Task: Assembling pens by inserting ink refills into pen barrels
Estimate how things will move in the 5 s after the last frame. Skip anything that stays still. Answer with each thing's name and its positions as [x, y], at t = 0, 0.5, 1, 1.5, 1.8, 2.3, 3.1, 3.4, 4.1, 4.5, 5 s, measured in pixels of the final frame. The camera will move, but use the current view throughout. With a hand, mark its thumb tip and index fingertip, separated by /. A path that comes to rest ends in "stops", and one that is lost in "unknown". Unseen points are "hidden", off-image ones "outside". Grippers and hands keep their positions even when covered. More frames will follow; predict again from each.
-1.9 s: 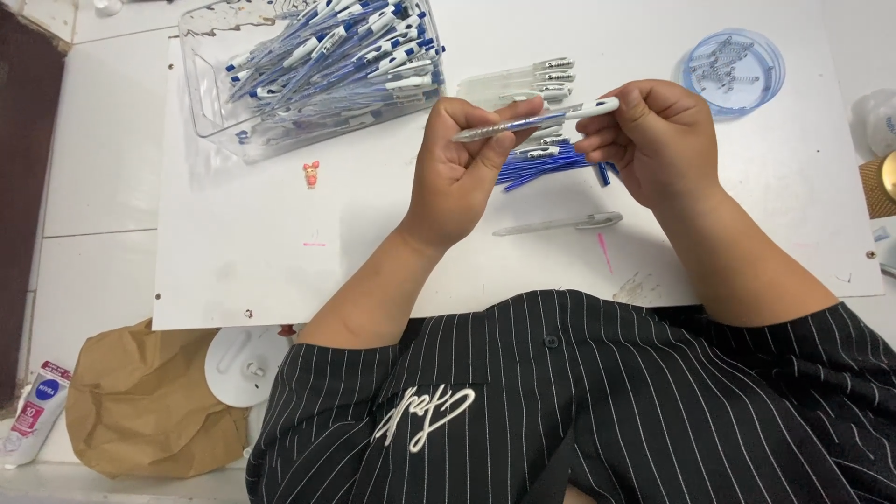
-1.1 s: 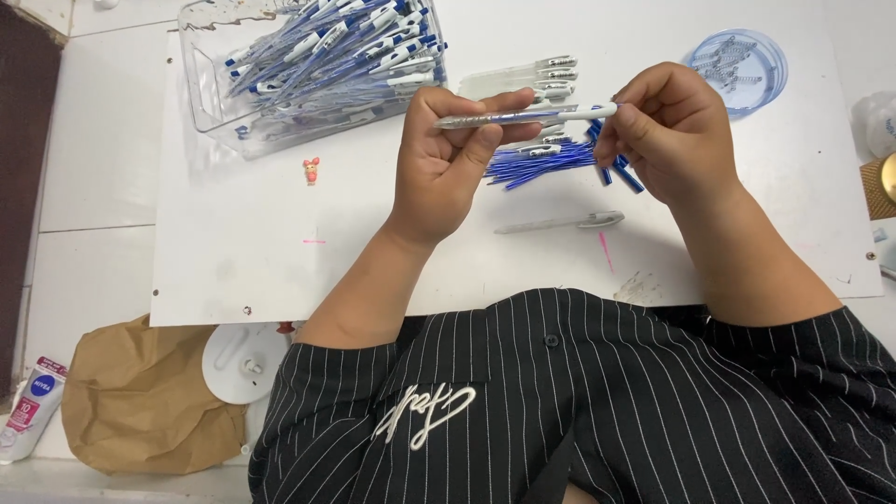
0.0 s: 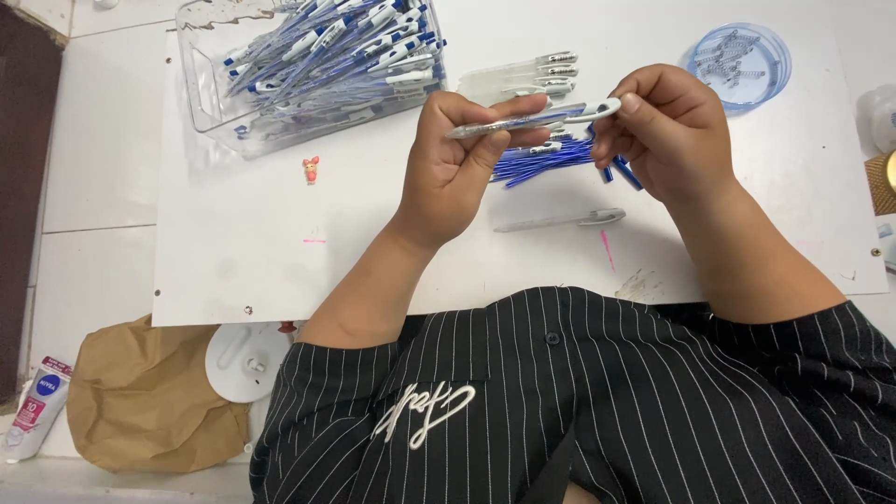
clear pen barrel with white clip: [535, 120] [531, 117] [484, 84] [439, 70] [452, 77] [493, 102] [573, 210] [576, 214] [541, 215] stops
thin blue ink refill: [552, 116] [563, 109] [617, 66] [603, 92] [552, 154] [552, 191] stops
left hand: [504, 137]/[488, 124] [502, 136]/[485, 123] [449, 103]/[429, 82] [404, 87]/[389, 70] [418, 91]/[405, 73] [470, 107]/[458, 78] [575, 213]/[593, 197] [565, 214]/[586, 202] [352, 50]/[328, 30] [350, 54]/[343, 62] [364, 31]/[372, 39]
right hand: [625, 100]/[618, 98] [635, 89]/[631, 85] [689, 56]/[681, 56] [671, 66]/[664, 65] [601, 117]/[598, 114] [585, 111]/[570, 119] [699, 30]/[700, 29] [762, 23]/[762, 14] [726, 45]/[727, 43] [703, 58]/[706, 56] [724, 19]/outside

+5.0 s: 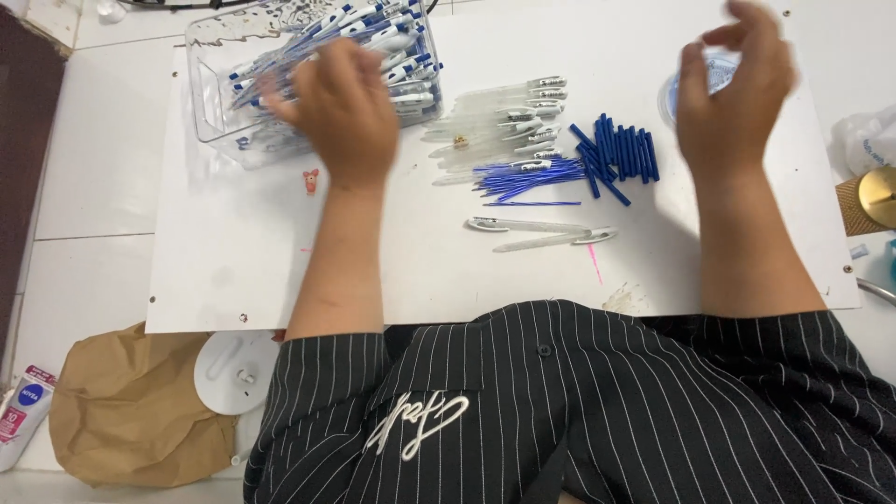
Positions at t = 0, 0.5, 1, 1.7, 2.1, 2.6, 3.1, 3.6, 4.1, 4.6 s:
clear pen barrel with white clip: [329, 77] [517, 138] [525, 140] [493, 113] [465, 93] [499, 126] [508, 168] [508, 164] [518, 141] [539, 210]
dark blue pen plunger: hidden [567, 131] [565, 134] [665, 67] [682, 57] [602, 107] [625, 148] hidden hidden hidden
thin blue ink refill: hidden [511, 139] [526, 141] [589, 81] [591, 66] [539, 126] [557, 170] hidden hidden hidden
left hand: [361, 45]/[368, 52] [519, 149]/[524, 121] [525, 148]/[522, 147] [486, 124]/[481, 117] [465, 105]/[466, 112] [505, 135]/[492, 154] [511, 177]/[501, 179] [505, 169]/[507, 171] [542, 160]/[542, 105] [544, 213]/[551, 206]
right hand: [697, 46]/[728, 7] [587, 129]/[585, 123] [589, 118]/[578, 153] [716, 63]/[692, 70] [736, 54]/[711, 55] [648, 94]/[627, 100] [650, 150]/[651, 143] [562, 176]/[554, 163] [537, 174]/[531, 146] [722, 34]/[726, 20]

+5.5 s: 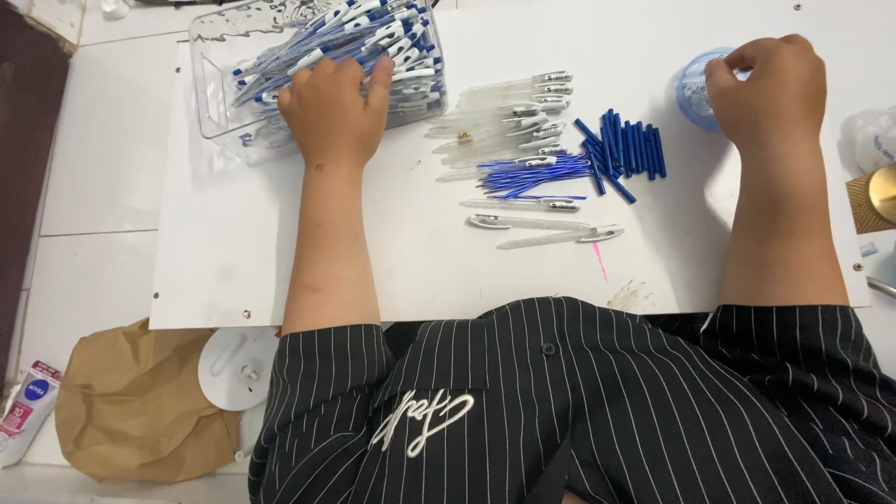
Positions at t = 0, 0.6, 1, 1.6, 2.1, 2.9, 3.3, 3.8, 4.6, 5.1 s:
clear pen barrel with white clip: hidden [495, 116] [527, 140] [511, 127] [498, 125] [513, 136] [490, 110] [515, 121] [540, 212] [528, 214]
dark blue pen plunger: hidden [546, 108] [573, 131] [599, 105] [615, 128] hidden hidden hidden hidden hidden
thin blue ink refill: hidden [494, 119] [527, 144] hidden hidden [559, 155] [578, 123] [560, 151] stops
left hand: [387, 59]/[358, 92] [506, 121]/[494, 110] [529, 151]/[532, 132] [514, 135]/[513, 122] [502, 131]/[501, 118] [505, 126]/[523, 129] [479, 113]/[488, 101] [496, 123]/[510, 113] [542, 212]/[542, 197] [531, 151]/[536, 141]
right hand: [725, 65]/[735, 65] [590, 122]/[589, 104] [586, 122]/[586, 133] [640, 78]/[644, 119] [636, 127]/[646, 128] [569, 158]/[563, 168] [624, 132]/[625, 123] [574, 147]/[575, 114] [701, 84]/[706, 69] [706, 85]/[711, 79]

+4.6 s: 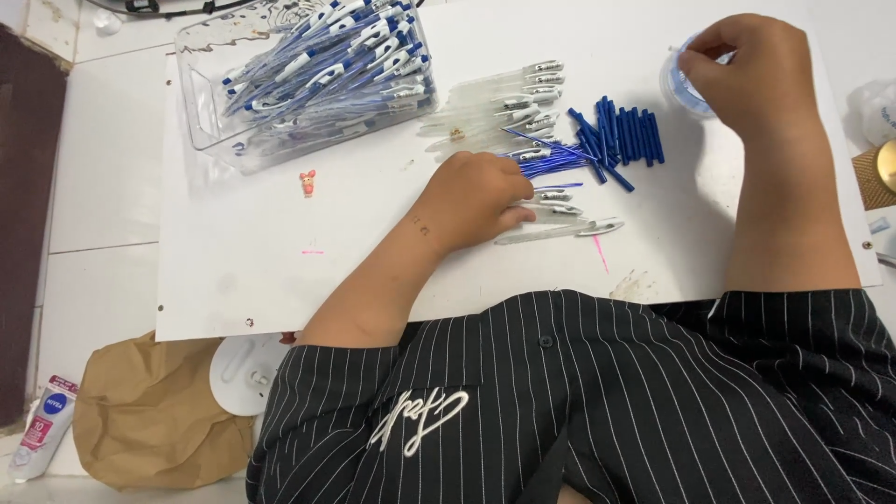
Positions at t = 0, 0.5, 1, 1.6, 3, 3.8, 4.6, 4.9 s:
clear pen barrel with white clip: hidden hidden hidden hidden [471, 112] [516, 135] [470, 99] [501, 123]
left hand: [531, 206]/[531, 190] [517, 145]/[522, 134] [476, 122]/[476, 124] [377, 66]/[348, 92] [474, 114]/[467, 113] [511, 134]/[510, 126] [465, 102]/[463, 92] [494, 117]/[495, 112]
right hand: [687, 66]/[691, 50] [693, 67]/[698, 60] [693, 61]/[700, 57] [696, 60]/[711, 54] [680, 45]/[666, 67] [581, 100]/[567, 129] [589, 146]/[577, 139] [570, 108]/[548, 117]

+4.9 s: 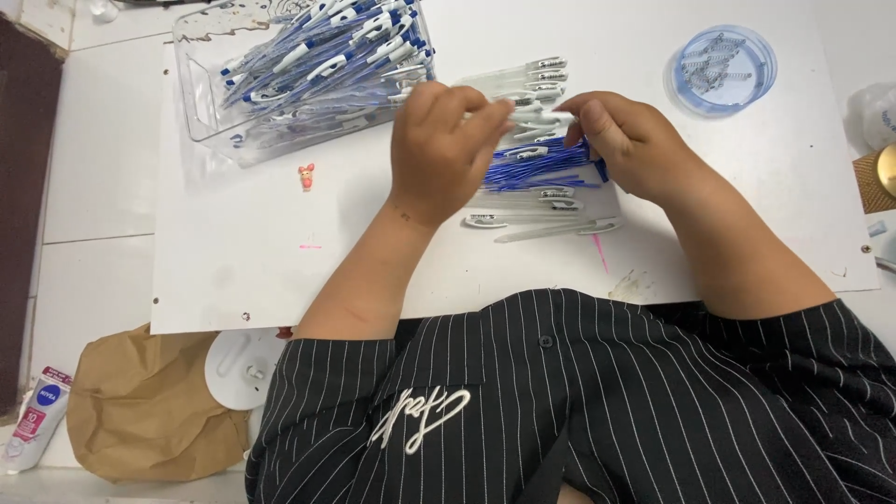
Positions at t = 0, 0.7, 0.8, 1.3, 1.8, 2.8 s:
clear pen barrel with white clip: [512, 119] [531, 185] [532, 179] [515, 181] [515, 181] hidden
left hand: [507, 112]/[509, 107] [526, 200]/[518, 190] [524, 202]/[519, 186] [388, 53]/[367, 64] [378, 48]/[355, 69] [524, 130]/[514, 136]
right hand: [584, 105]/[560, 114] [695, 42]/[712, 41] [700, 52]/[715, 50] [693, 60]/[706, 61] [697, 56]/[727, 28] [611, 89]/[613, 116]

